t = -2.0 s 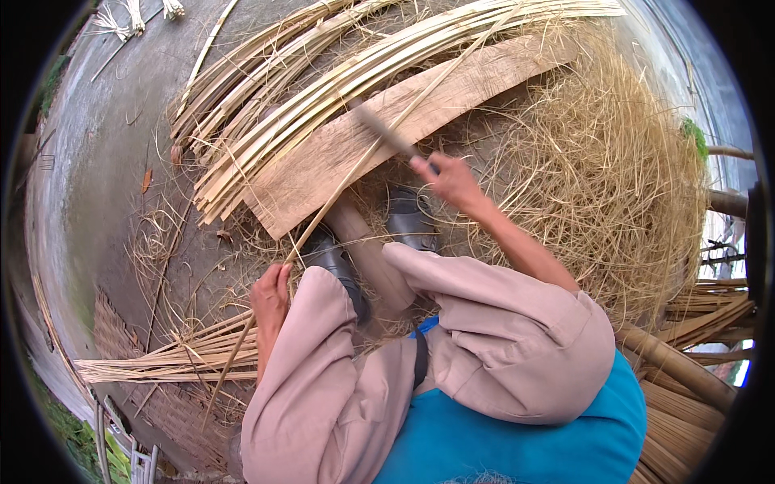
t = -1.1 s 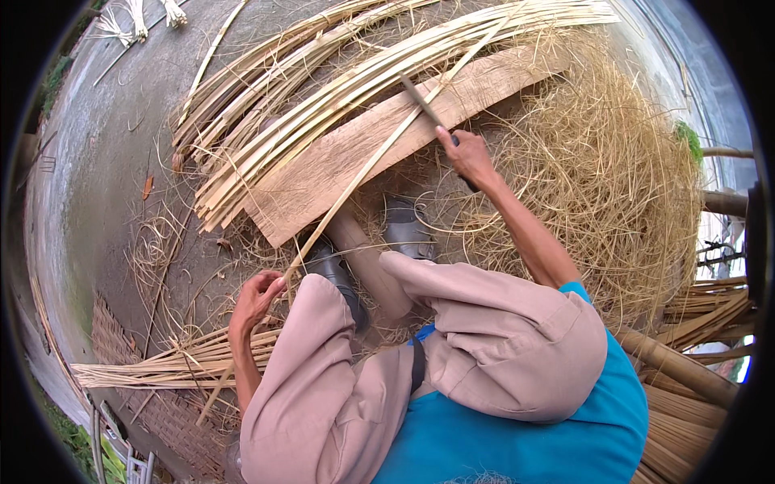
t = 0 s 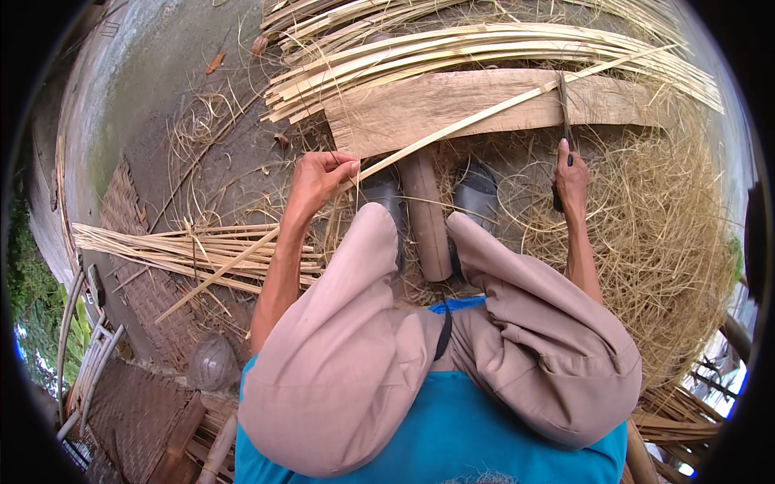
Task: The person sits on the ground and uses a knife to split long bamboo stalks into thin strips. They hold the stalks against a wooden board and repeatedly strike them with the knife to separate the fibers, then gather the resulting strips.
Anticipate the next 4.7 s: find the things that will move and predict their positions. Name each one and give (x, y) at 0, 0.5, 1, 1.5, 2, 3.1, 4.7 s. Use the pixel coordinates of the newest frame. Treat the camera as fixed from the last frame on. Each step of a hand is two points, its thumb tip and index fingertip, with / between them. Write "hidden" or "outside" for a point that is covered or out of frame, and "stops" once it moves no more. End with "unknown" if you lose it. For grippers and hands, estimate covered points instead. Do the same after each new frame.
knife with black handle: (567, 131) (563, 132) (557, 128) (578, 118) (551, 116) (474, 144) (586, 188)
long bamboo strip with one dark side: (412, 148) (412, 150) (422, 141) (438, 138) (444, 143) (444, 150) (443, 135)
left hand: (355, 164)/(354, 162) (224, 69)/(249, 64) (344, 189)/(338, 204) (382, 173)/(375, 178) (318, 213)/(313, 225) (370, 191)/(361, 210) (366, 185)/(367, 173)
right hand: (562, 141)/(565, 155) (561, 139)/(556, 162) (557, 139)/(551, 168) (571, 130)/(574, 155) (551, 126)/(555, 156) (491, 165)/(504, 183) (594, 193)/(574, 208)

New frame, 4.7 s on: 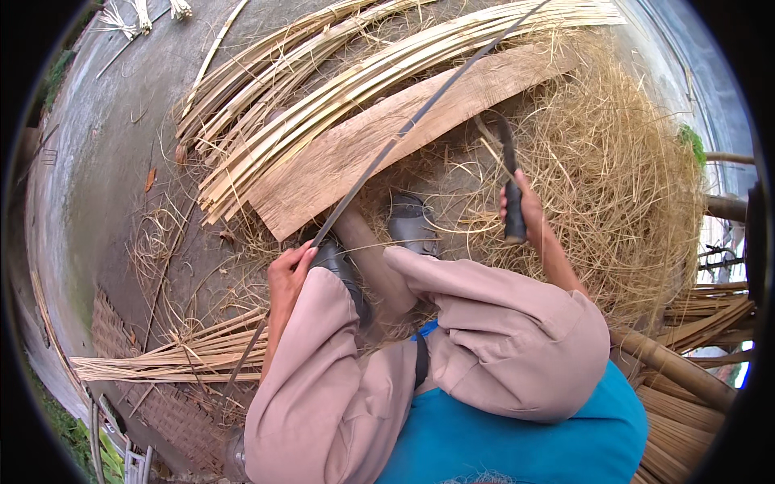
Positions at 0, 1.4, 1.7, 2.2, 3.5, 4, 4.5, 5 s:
knife with black handle: (510, 169) (442, 133) (500, 102) (384, 199) (484, 111) (492, 103) (464, 144) (405, 177)
left hand: (311, 251)/(308, 240) (268, 315)/(272, 314) (265, 310)/(267, 325) (333, 221)/(323, 239) (285, 297)/(285, 308) (265, 334)/(271, 347) (291, 280)/(288, 269) (287, 279)/(286, 275)
right hand: (519, 170)/(507, 192) (462, 144)/(475, 164) (493, 112)/(505, 135) (423, 219)/(430, 206) (482, 131)/(493, 146) (499, 121)/(509, 132) (468, 146)/(464, 168) (426, 189)/(437, 202)

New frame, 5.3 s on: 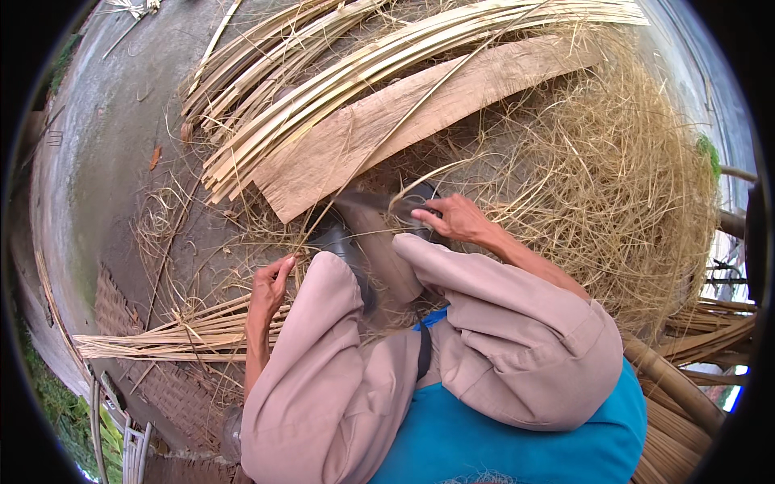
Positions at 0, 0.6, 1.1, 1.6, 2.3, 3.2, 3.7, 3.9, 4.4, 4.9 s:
knife with black handle: (387, 204) (469, 134) (435, 158) (472, 120) (464, 153) (393, 210) (478, 107) (463, 122) (401, 164) (484, 110)
left hand: (291, 259)/(295, 255) (279, 253)/(280, 269) (282, 250)/(283, 267) (287, 270)/(283, 265) (312, 245)/(311, 259) (317, 240)/(316, 251) (320, 241)/(307, 226) (326, 224)/(320, 214) (322, 225)/(320, 218) (272, 282)/(274, 276)
right hand: (424, 200)/(441, 211) (458, 146)/(461, 174) (429, 176)/(430, 197) (466, 151)/(473, 135) (464, 176)/(468, 182) (425, 228)/(430, 227) (488, 135)/(503, 135) (456, 147)/(470, 161) (435, 181)/(450, 185) (491, 134)/(499, 148)

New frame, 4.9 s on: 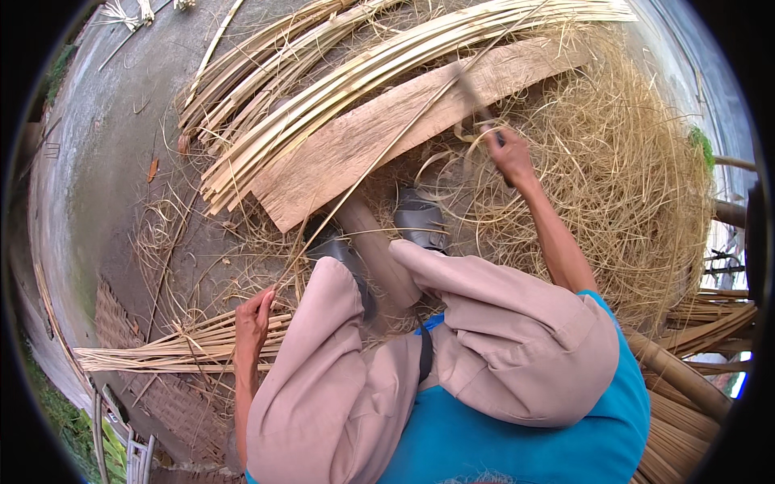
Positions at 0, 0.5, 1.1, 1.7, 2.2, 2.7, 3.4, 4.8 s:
knife with black handle: (481, 115) (412, 171) (449, 136) (419, 174) (501, 94) (494, 96) (442, 151) (405, 191)
long bamboo strip with one dark side: (361, 180) (364, 181) (365, 180) (376, 171) (367, 167) (364, 173) (379, 179) (368, 176)
left hand: (273, 289)/(276, 283) (302, 257)/(300, 277) (268, 304)/(270, 320) (315, 244)/(312, 256) (258, 305)/(258, 315) (248, 329)/(248, 333) (338, 225)/(330, 248) (274, 292)/(277, 304)
right hand: (489, 139)/(497, 152) (433, 208)/(450, 203) (469, 158)/(485, 162) (457, 170)/(468, 163) (497, 123)/(508, 135) (497, 115)/(510, 131) (456, 183)/(470, 189) (447, 191)/(463, 189)

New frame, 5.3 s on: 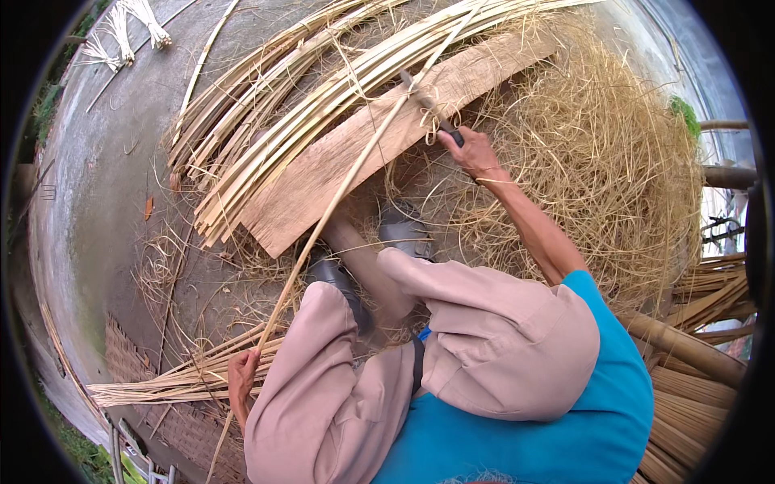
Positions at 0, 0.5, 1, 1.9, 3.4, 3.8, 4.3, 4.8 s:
knife with black handle: (436, 115) (432, 113) (516, 101) (392, 188) (421, 131) (434, 88) (462, 95) (438, 89)
long bamboo strip with one dark side: (341, 190) (335, 197) (342, 199) (331, 199) (346, 228) (338, 216) (367, 219) (346, 205)
left hand: (256, 351)/(260, 365) (244, 372)/(248, 383) (244, 376)/(248, 387) (299, 256)/(300, 259) (169, 335)/(176, 330) (231, 310)/(204, 293) (236, 230)/(239, 239) (255, 280)/(245, 277)
right hand: (435, 148)/(453, 152) (443, 136)/(460, 143) (497, 108)/(503, 127) (410, 193)/(417, 207) (403, 136)/(406, 138) (418, 91)/(421, 94) (444, 96)/(447, 99) (425, 89)/(426, 97)

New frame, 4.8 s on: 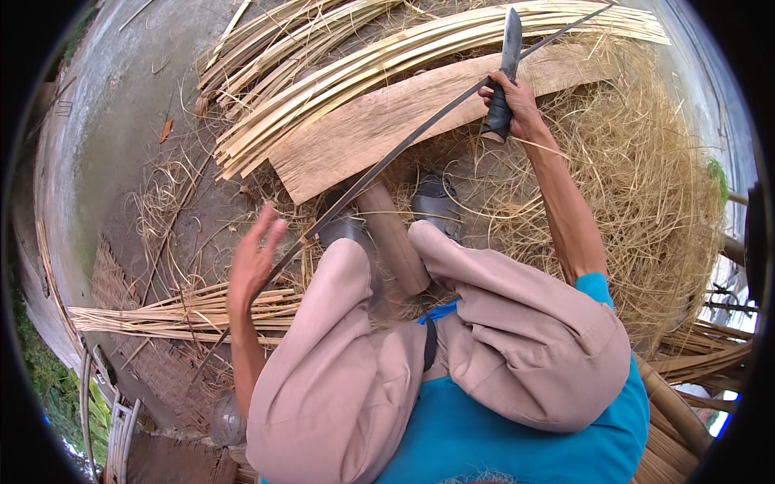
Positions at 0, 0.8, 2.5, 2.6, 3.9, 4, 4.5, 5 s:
knife with black handle: (506, 75) (399, 179) (480, 114) (482, 111) (506, 89) (499, 93) (534, 99) (394, 180)
long bamboo strip with one dark side: (381, 166) (387, 159) (348, 188) (352, 184) (385, 152) (383, 151) (384, 154) (379, 161)
left hand: (268, 225)/(257, 220) (351, 199)/(341, 218) (288, 266)/(305, 263) (268, 279)/(282, 272) (252, 301)/(250, 287) (270, 284)/(266, 269) (292, 242)/(293, 263) (333, 214)/(326, 230)
right hand: (493, 71)/(491, 79) (429, 200)/(444, 195) (479, 121)/(489, 142) (480, 121)/(489, 141) (510, 100)/(521, 125) (498, 103)/(509, 129) (525, 107)/(529, 131) (416, 202)/(435, 195)

